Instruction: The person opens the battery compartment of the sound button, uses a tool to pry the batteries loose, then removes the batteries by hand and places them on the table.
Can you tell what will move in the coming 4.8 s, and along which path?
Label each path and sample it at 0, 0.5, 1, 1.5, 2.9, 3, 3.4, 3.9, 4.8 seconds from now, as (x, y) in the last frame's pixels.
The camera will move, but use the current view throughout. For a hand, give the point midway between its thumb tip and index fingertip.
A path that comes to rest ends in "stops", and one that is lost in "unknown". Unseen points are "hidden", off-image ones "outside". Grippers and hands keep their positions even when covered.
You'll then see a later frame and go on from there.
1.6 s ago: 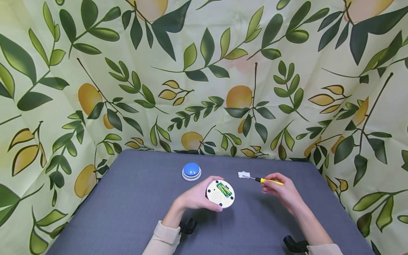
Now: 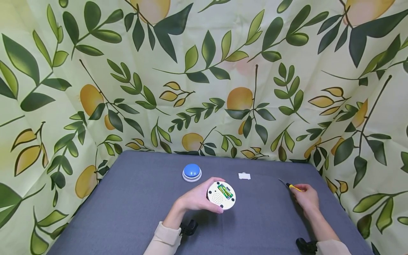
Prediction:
yellow-handled screwdriver: (293, 186) (287, 189) (288, 193) stops
right hand: (298, 190) (295, 193) (292, 192) (283, 182) (243, 176) (242, 177) (237, 184) (232, 193) (232, 191)

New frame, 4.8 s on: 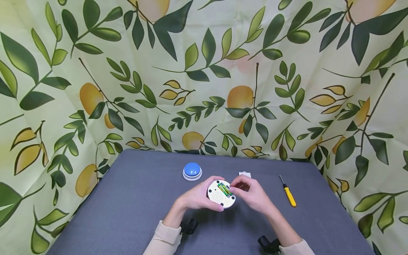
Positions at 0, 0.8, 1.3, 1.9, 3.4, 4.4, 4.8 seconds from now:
green battery: (226, 189) (225, 184) (225, 183) (234, 182) (247, 181) stops
right hand: (232, 191) (233, 187) (232, 185) (239, 185) (253, 183) (253, 177) (247, 170)

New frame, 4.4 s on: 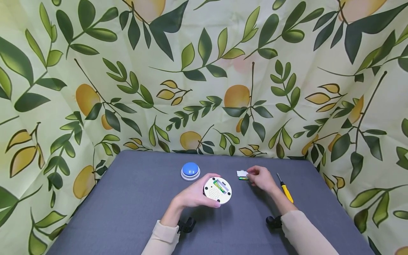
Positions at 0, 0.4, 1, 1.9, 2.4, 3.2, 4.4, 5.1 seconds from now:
green battery: (219, 188) (220, 188) (221, 188) (221, 189) (222, 189) (228, 186) (244, 180) (244, 182)
right hand: (250, 175) (245, 169) (233, 174) (218, 186) (222, 185) (234, 184) (250, 180) (251, 184)

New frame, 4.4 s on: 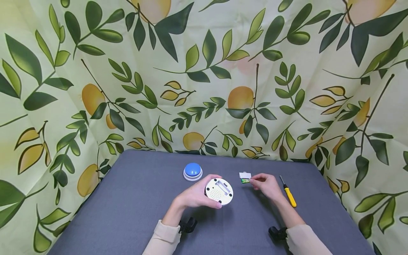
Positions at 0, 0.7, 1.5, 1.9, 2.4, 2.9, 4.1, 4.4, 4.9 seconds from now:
white round sound button with open battery compartment: (219, 192) (219, 192) (220, 192) (221, 186) (224, 185) (229, 187) (258, 187) (260, 187) (262, 187)
left hand: (224, 194) (224, 195) (225, 193) (224, 187) (223, 186) (229, 188) (257, 191) stops
right hand: (253, 182) (254, 185) (255, 185) (244, 189) (233, 190) (238, 191) (268, 190) (270, 191) (272, 190)

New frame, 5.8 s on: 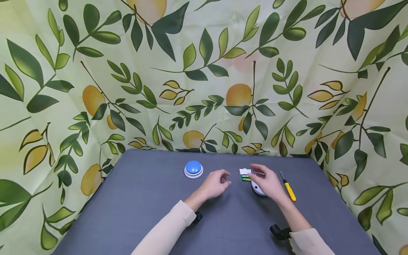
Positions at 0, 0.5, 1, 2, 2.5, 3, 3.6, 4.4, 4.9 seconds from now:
blue-topped sound button: (193, 169) (193, 169) (193, 169) (194, 169) (194, 170) (195, 171) (202, 179) (213, 179) (216, 174)
left hand: (232, 180) (208, 172) (192, 170) (192, 169) (192, 170) (192, 172) (199, 180) (210, 179) (212, 172)
right hand: (253, 171) (232, 167) (214, 165) (200, 169) (200, 171) (201, 172) (209, 180) (221, 181) (223, 179)

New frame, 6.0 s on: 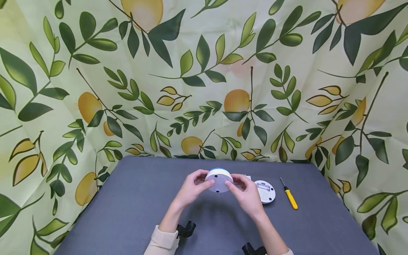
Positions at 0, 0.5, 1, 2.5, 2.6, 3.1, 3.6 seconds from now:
blue-topped sound button: (219, 180) (218, 185) (221, 187) stops
left hand: (215, 180) (216, 182) (218, 183) (225, 190) stops

